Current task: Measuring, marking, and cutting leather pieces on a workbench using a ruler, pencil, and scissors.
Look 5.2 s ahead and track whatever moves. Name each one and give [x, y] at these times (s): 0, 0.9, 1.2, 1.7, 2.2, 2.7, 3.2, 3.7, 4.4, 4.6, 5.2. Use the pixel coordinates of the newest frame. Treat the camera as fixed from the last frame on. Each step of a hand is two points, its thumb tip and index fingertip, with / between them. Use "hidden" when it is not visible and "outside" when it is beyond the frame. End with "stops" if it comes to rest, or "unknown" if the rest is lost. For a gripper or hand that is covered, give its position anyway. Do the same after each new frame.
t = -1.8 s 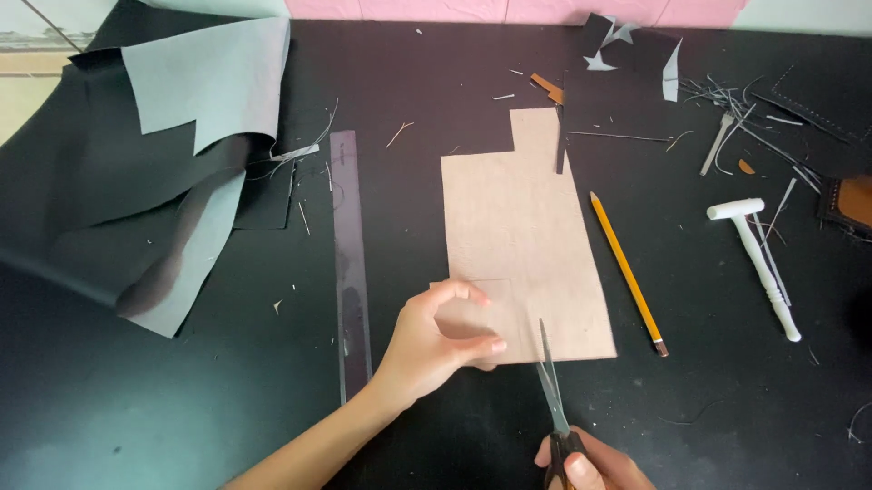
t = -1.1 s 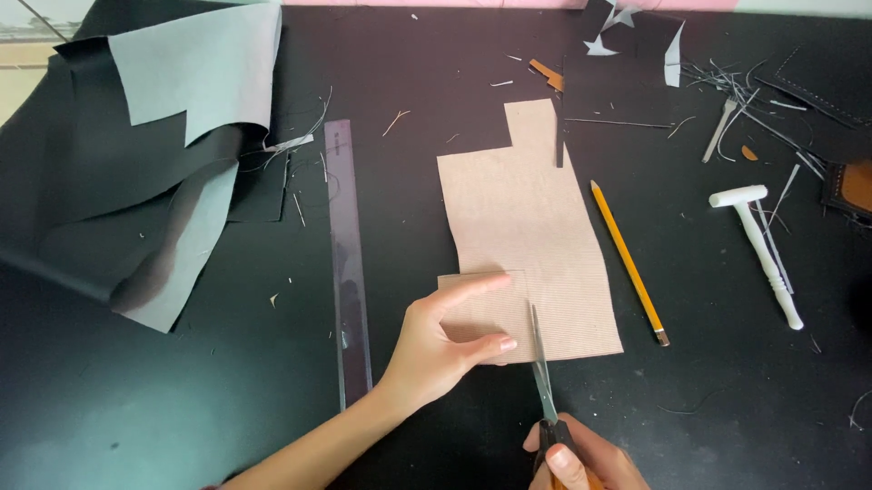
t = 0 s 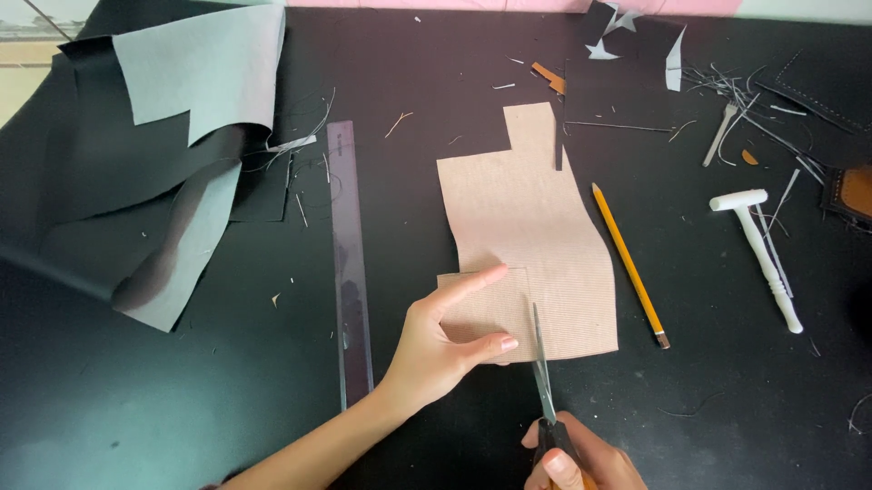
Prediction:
orange-handled scissors: [549, 415] [548, 415] [548, 416] [547, 409] [547, 408] [545, 401] [545, 390] [545, 388] [544, 379] [544, 379] [545, 369]
right hand: [543, 436]/[524, 452] [539, 437]/[527, 458] [532, 437]/[527, 459] [526, 435]/[522, 443] [528, 431]/[525, 446] [524, 420]/[532, 447] [525, 407]/[519, 421] [526, 406]/[521, 421] [521, 393]/[520, 416] [522, 392]/[522, 413] [521, 384]/[533, 416]

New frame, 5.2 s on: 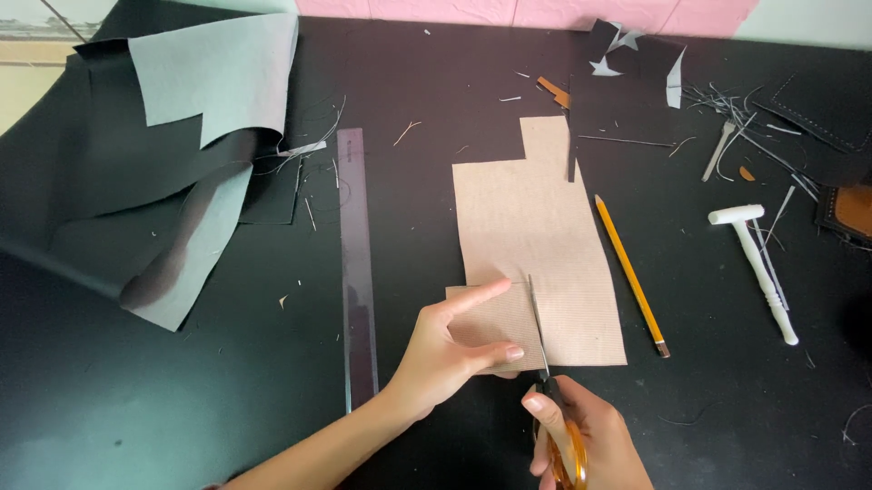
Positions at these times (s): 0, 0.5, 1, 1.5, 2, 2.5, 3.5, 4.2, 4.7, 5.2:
orange-handled scissors: [548, 376] [553, 371] [555, 370] [555, 370] [560, 365] [559, 365] [570, 381] [568, 368] stops
large beige leather sheet: [534, 253] [542, 263] [544, 266] [544, 266] [548, 273] [548, 276] [546, 297] stops
left hand: [523, 352]/[512, 284] [533, 364]/[519, 294] [535, 367]/[523, 297] [535, 367]/[523, 299] [532, 374]/[526, 305] [531, 371]/[517, 300] [492, 351]/[507, 269] [498, 349]/[510, 275] stops
right hand: [524, 390]/[535, 422] [542, 376]/[517, 388] [541, 384]/[519, 385] [569, 377]/[524, 413] [552, 374]/[527, 403] [568, 378]/[545, 412] [581, 414]/[556, 439] [587, 390]/[548, 423] [589, 394]/[547, 368] [592, 383]/[547, 410]

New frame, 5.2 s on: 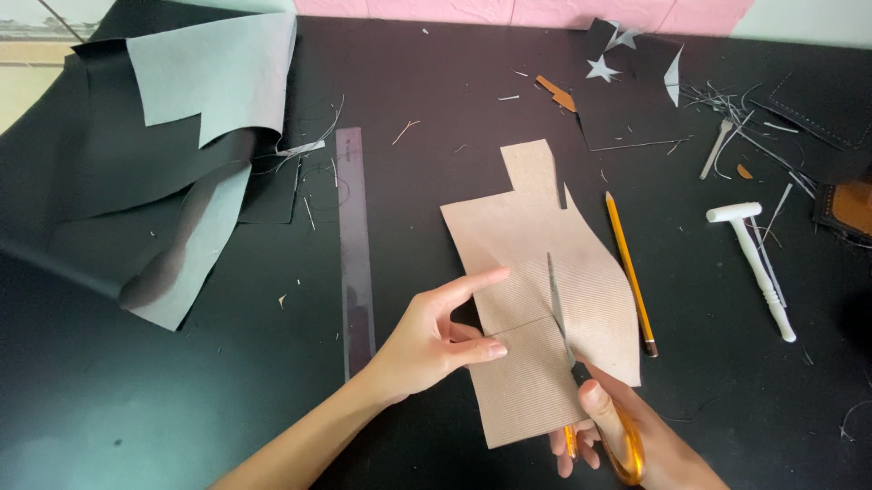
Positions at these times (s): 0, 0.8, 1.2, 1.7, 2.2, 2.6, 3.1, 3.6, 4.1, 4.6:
orange-handled scissors: [572, 361] [554, 392] [545, 407] [545, 377] [547, 373] [553, 374] [538, 393] stops
large beige leather sheet: [544, 289] [483, 230] [488, 241] [499, 250] [494, 257] [496, 259] [478, 263] [461, 254] stops
left hand: [505, 349]/[508, 271] [474, 298]/[466, 243] [483, 313]/[479, 258] [494, 337]/[491, 268] [478, 315]/[493, 279] [491, 319]/[504, 284] [516, 331]/[506, 291] [505, 327]/[498, 289] stops

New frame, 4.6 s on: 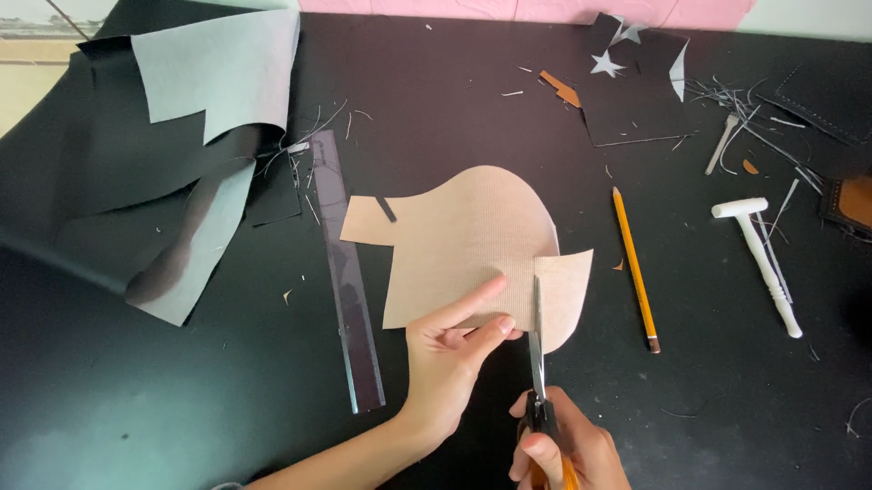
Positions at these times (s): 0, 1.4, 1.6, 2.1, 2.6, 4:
orange-handled scissors: [540, 392] [543, 386] [543, 384] [545, 378] [545, 379] [554, 361]
large beige leather sheet: [467, 255] [469, 257] [469, 256] [471, 260] [471, 259] [478, 269]
left hand: [510, 323]/[501, 280] [514, 324]/[508, 285] [513, 323]/[506, 285] [516, 327]/[509, 288] [515, 328]/[510, 288] [525, 343]/[521, 299]
right hand: [525, 421]/[513, 421] [520, 418]/[520, 418] [519, 419]/[520, 418] [520, 404]/[521, 405] [517, 405]/[521, 410] [545, 378]/[521, 388]

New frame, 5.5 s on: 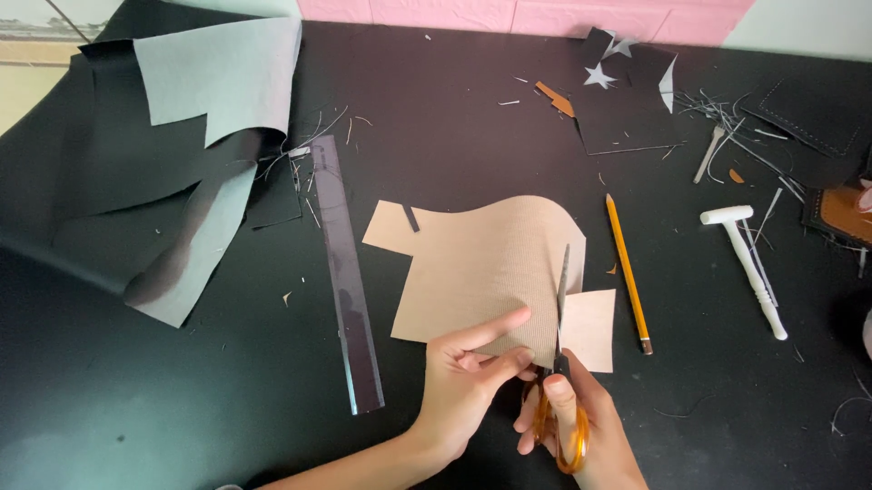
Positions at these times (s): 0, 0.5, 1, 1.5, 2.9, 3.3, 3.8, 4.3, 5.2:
orange-handled scissors: [559, 357] [557, 356] [605, 391] [699, 282] [682, 264] stops
large beige leather sheet: [486, 275] [486, 275] [481, 239] [476, 224] [466, 198] stops
square tan leather piece: [587, 329] [587, 329] [587, 329] [587, 329] [580, 351] [588, 365] [526, 288] [521, 294] [523, 273]
left hand: [530, 352]/[526, 311] [528, 350]/[526, 308] [522, 320]/[474, 257] [486, 284]/[480, 245] [486, 287]/[503, 262] [539, 331]/[540, 292] [500, 310]/[488, 241] [496, 293]/[482, 240] [496, 301]/[467, 213]
right hand: [550, 369]/[524, 374] [551, 370]/[521, 371] [616, 453]/[579, 424] [667, 314]/[685, 317] [606, 348]/[611, 297] [632, 337]/[614, 369] [688, 290]/[695, 265] [706, 295]/[725, 263] [702, 309]/[728, 272]

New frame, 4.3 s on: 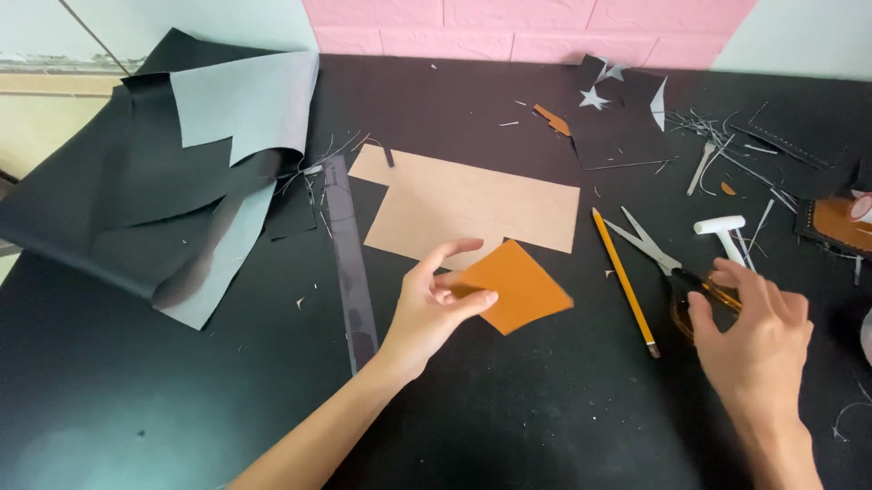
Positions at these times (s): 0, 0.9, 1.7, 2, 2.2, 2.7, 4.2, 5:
orange-handled scissors: [673, 269] [677, 266] [663, 274] [649, 285] [649, 291] [569, 343] [565, 345] [567, 351]
square tan leather piece: [511, 286] [512, 267] [527, 274] [516, 287] [509, 288] [484, 260] [490, 250] [488, 250]
left hand: [495, 295]/[481, 246] [494, 302]/[467, 221] [504, 305]/[484, 243] [496, 293]/[477, 235] [489, 284]/[470, 234] [460, 264]/[477, 263] [509, 306]/[490, 256] [507, 306]/[488, 255]
right hand: [700, 301]/[716, 269] [697, 316]/[721, 280] [642, 326]/[629, 292] [627, 331]/[612, 310] [659, 343]/[601, 319] [585, 387]/[536, 370] [568, 411]/[542, 374] [555, 413]/[547, 379]

